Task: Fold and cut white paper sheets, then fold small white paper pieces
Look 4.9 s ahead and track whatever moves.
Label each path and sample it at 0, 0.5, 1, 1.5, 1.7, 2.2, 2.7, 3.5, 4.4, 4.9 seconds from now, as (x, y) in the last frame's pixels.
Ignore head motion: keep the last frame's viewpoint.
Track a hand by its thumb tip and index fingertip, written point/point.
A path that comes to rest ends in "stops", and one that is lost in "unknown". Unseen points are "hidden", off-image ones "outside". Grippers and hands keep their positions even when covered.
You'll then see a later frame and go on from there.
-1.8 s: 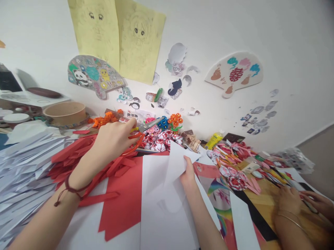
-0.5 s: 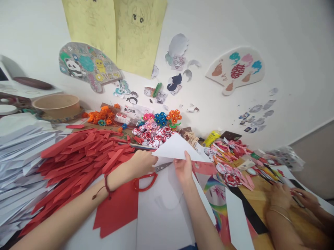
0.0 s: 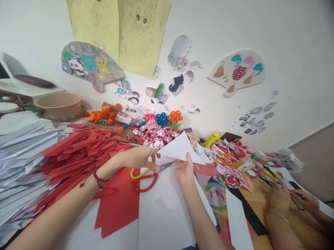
scissors with yellow and red handles: (153, 171) (152, 170) (162, 167) (146, 173) (148, 170) (151, 165) (133, 166) stops
folded white paper sheet: (178, 150) (178, 152) (180, 152) (185, 153) (185, 153) (183, 153) (181, 153) (182, 155) (153, 143) (154, 144)
left hand: (161, 168)/(163, 160) (150, 175)/(146, 170) (151, 172)/(149, 170) (131, 178)/(129, 178) (133, 177)/(132, 176) (143, 173)/(141, 176) (142, 184)/(141, 188) (162, 166)/(165, 168) (145, 146)/(144, 146) (147, 147)/(145, 147)
right hand: (186, 151)/(184, 150) (188, 152)/(186, 149) (188, 152)/(186, 149) (192, 152)/(191, 149) (194, 152)/(191, 148) (189, 153)/(188, 149) (188, 153)/(187, 149) (189, 152)/(186, 150) (166, 176)/(164, 164) (164, 178)/(164, 167)

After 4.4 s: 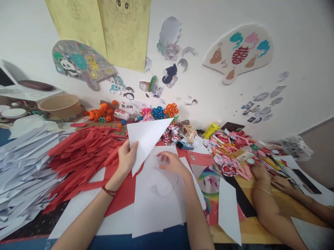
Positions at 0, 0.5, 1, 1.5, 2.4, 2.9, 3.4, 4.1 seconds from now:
folded white paper sheet: (146, 139) (146, 140) (149, 141) (150, 142) (148, 143) (150, 144) (150, 145) (157, 147)
left hand: (138, 142)/(138, 142) (139, 143)/(139, 143) (140, 144)/(140, 144) (141, 145)/(141, 145) (141, 145)/(141, 146) (143, 146)/(143, 147) (144, 147)/(144, 146) (144, 152)/(146, 160)
right hand: (159, 168)/(158, 157) (158, 170)/(158, 160) (159, 167)/(159, 164) (161, 166)/(159, 168) (204, 169)/(204, 170) (198, 169)/(198, 168) (196, 167)/(197, 171) (160, 152)/(158, 149)

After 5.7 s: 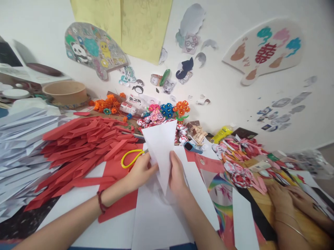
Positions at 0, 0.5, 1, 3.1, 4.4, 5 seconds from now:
folded white paper sheet: (162, 146) (151, 132) (160, 138) (154, 140) (163, 144) (166, 144)
left hand: (158, 163)/(162, 158) (144, 150)/(145, 152) (149, 149)/(150, 148) (147, 150)/(149, 148) (144, 146)/(141, 139) (138, 135)/(142, 130)
right hand: (172, 151)/(165, 151) (156, 173)/(160, 177) (158, 202)/(160, 200) (214, 162)/(219, 159) (185, 150)/(185, 151) (189, 149)/(188, 153)

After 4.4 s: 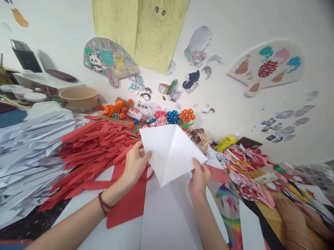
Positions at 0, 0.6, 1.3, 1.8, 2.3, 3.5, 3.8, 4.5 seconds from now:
folded white paper sheet: (171, 151) (175, 151) (177, 190) (176, 190) (178, 193) (178, 198) (176, 196) (180, 202)
left hand: (154, 151)/(151, 144) (150, 141)/(153, 136) (156, 182)/(162, 185) (152, 183)/(164, 184) (150, 186)/(163, 187) (144, 172)/(155, 168) (145, 184)/(155, 192) (156, 185)/(142, 193)
right hand: (192, 158)/(192, 159) (196, 156)/(195, 160) (198, 177)/(198, 176) (209, 212)/(187, 199) (195, 229)/(183, 214) (194, 248)/(182, 215) (196, 243)/(183, 214) (197, 205)/(199, 223)

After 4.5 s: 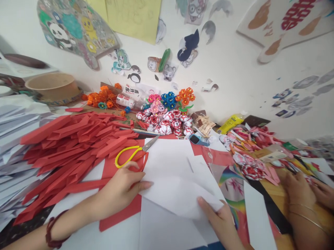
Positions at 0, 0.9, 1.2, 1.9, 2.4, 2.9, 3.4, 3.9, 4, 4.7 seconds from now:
folded white paper sheet: (180, 197) (179, 197) (176, 195) (174, 188) stops
left hand: (150, 181)/(134, 192) (148, 176)/(134, 188) (147, 174)/(145, 167) (157, 204)/(174, 194) (152, 199)/(174, 193) (162, 214)/(177, 205) stops
right hand: (199, 198)/(201, 214) (197, 219)/(194, 198) (194, 193)/(193, 193) (196, 206)/(194, 189) (186, 211)/(182, 191) (187, 210)/(183, 190) (188, 207)/(184, 187) stops

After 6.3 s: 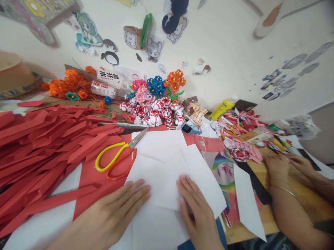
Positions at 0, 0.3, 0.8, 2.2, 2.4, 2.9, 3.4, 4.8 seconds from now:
folded white paper sheet: (164, 183) (164, 183) (162, 185) (170, 190) (171, 190) (172, 189) (175, 191) (145, 130)
left hand: (131, 214)/(152, 197) (111, 220)/(136, 203) (111, 237)/(126, 218) (163, 195)/(175, 180) (163, 203)/(175, 180) (161, 187)/(175, 180) (160, 187)/(175, 180) (143, 105)/(148, 111)
right hand: (184, 200)/(178, 182) (184, 200)/(177, 183) (183, 200)/(177, 183) (154, 195)/(161, 199) (147, 195)/(157, 200) (163, 200)/(175, 207) (188, 205)/(204, 216) (155, 102)/(152, 108)

